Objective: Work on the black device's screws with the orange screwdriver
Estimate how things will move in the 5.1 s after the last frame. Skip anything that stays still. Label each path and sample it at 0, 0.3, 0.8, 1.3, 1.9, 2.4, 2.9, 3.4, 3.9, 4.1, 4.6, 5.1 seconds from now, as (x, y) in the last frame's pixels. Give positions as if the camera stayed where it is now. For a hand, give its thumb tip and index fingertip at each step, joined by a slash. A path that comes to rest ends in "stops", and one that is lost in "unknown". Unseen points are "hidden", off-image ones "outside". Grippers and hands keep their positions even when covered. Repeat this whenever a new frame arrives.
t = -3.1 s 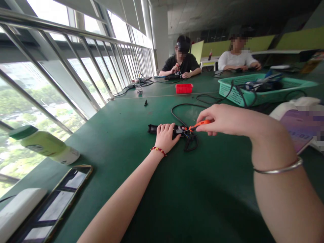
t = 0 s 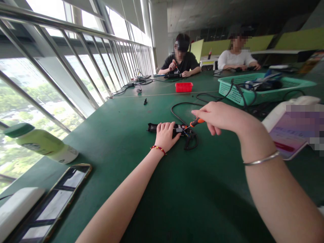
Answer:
right hand: (191, 114)/(198, 125) (199, 121)/(194, 113) (199, 120)/(192, 112) (201, 121)/(197, 117) (203, 125)/(202, 121) (209, 126)/(205, 124) (201, 125)/(201, 124) (197, 126)/(195, 124) (193, 122)/(195, 126) (199, 127)/(194, 122) (197, 126)/(194, 122) (193, 124)/(190, 123)

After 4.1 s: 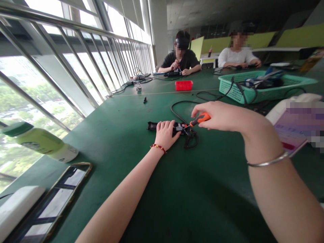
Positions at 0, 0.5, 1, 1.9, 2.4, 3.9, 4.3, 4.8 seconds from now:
black corded device: (169, 128) (169, 128) (169, 128) (168, 131) (136, 125) (164, 127) (167, 126) (168, 124)
left hand: (179, 132)/(176, 122) (179, 132)/(175, 122) (179, 132)/(175, 122) (175, 138)/(167, 135) (146, 129)/(138, 125) (168, 130)/(168, 124) (169, 128)/(167, 122) (165, 122)/(165, 116)
right hand: (199, 126)/(193, 120) (197, 124)/(194, 120) (193, 123)/(190, 121) (193, 128)/(190, 129) (199, 125)/(198, 127) (197, 124)/(199, 130) (196, 124)/(198, 130) (193, 125)/(195, 131)

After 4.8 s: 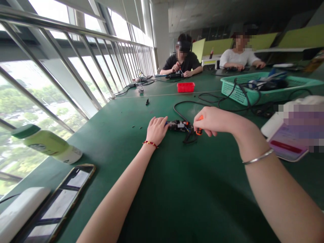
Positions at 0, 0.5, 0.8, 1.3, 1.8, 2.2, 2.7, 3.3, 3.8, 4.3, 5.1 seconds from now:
orange screwdriver: (199, 127) (199, 127) (200, 126) (200, 126) (200, 126) (200, 127) (208, 116) (200, 123) (197, 126) (198, 126) (196, 124)
left hand: (167, 124)/(168, 117) (134, 128)/(139, 125) (144, 130)/(146, 132) (146, 130)/(149, 131) (176, 138)/(180, 140) (178, 138)/(181, 140) (175, 135)/(178, 136) (173, 129)/(176, 129) (174, 127)/(176, 128) (175, 128)/(176, 129) (176, 135)/(178, 134)
right hand: (197, 128)/(199, 134) (197, 127)/(199, 133) (197, 127)/(199, 133) (198, 127)/(199, 132) (197, 126)/(199, 133) (196, 127)/(200, 134) (204, 115)/(205, 120) (197, 125)/(199, 130) (194, 128)/(198, 134) (194, 128)/(198, 134) (192, 126)/(195, 131)

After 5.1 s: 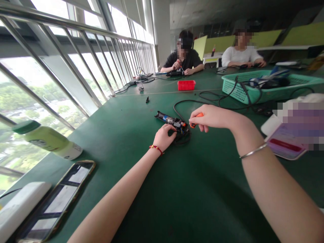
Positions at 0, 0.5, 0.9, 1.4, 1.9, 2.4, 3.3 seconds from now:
left hand: (176, 133)/(177, 132) (175, 136)/(177, 136) (173, 135)/(177, 135) (173, 133)/(177, 135) (173, 133)/(178, 132) (174, 128)/(177, 128) (178, 125)/(181, 126)

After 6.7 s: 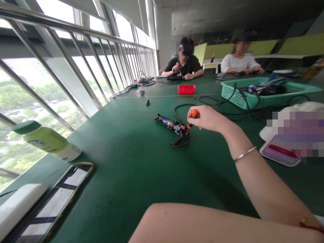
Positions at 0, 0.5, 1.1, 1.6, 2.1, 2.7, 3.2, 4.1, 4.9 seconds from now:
orange screwdriver: (191, 121) (192, 119) (198, 114) (196, 119) (197, 119) (185, 120) (204, 137) (209, 138) (200, 117)
right hand: (189, 122)/(190, 122) (187, 118)/(191, 116) (193, 112)/(195, 116) (193, 113)/(195, 116) (195, 115)/(197, 116) (183, 120)/(185, 118) (205, 137)/(206, 136) (211, 138)/(211, 137) (199, 113)/(202, 119)

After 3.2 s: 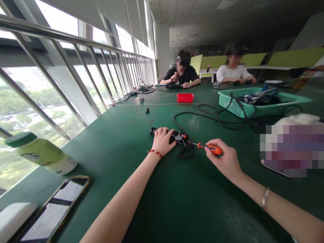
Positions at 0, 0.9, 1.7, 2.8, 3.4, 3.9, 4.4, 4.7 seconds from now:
orange screwdriver: (207, 147) (212, 149) (201, 128) (206, 134) (205, 132) stops
left hand: (176, 140)/(174, 130) (181, 143)/(175, 135) stops
right hand: (207, 147)/(208, 147) (214, 149)/(213, 148) (201, 124)/(204, 129) (211, 136)/(209, 136) (206, 133)/(204, 134) (203, 132)/(199, 131) (202, 131)/(202, 133) (200, 129)/(202, 132)

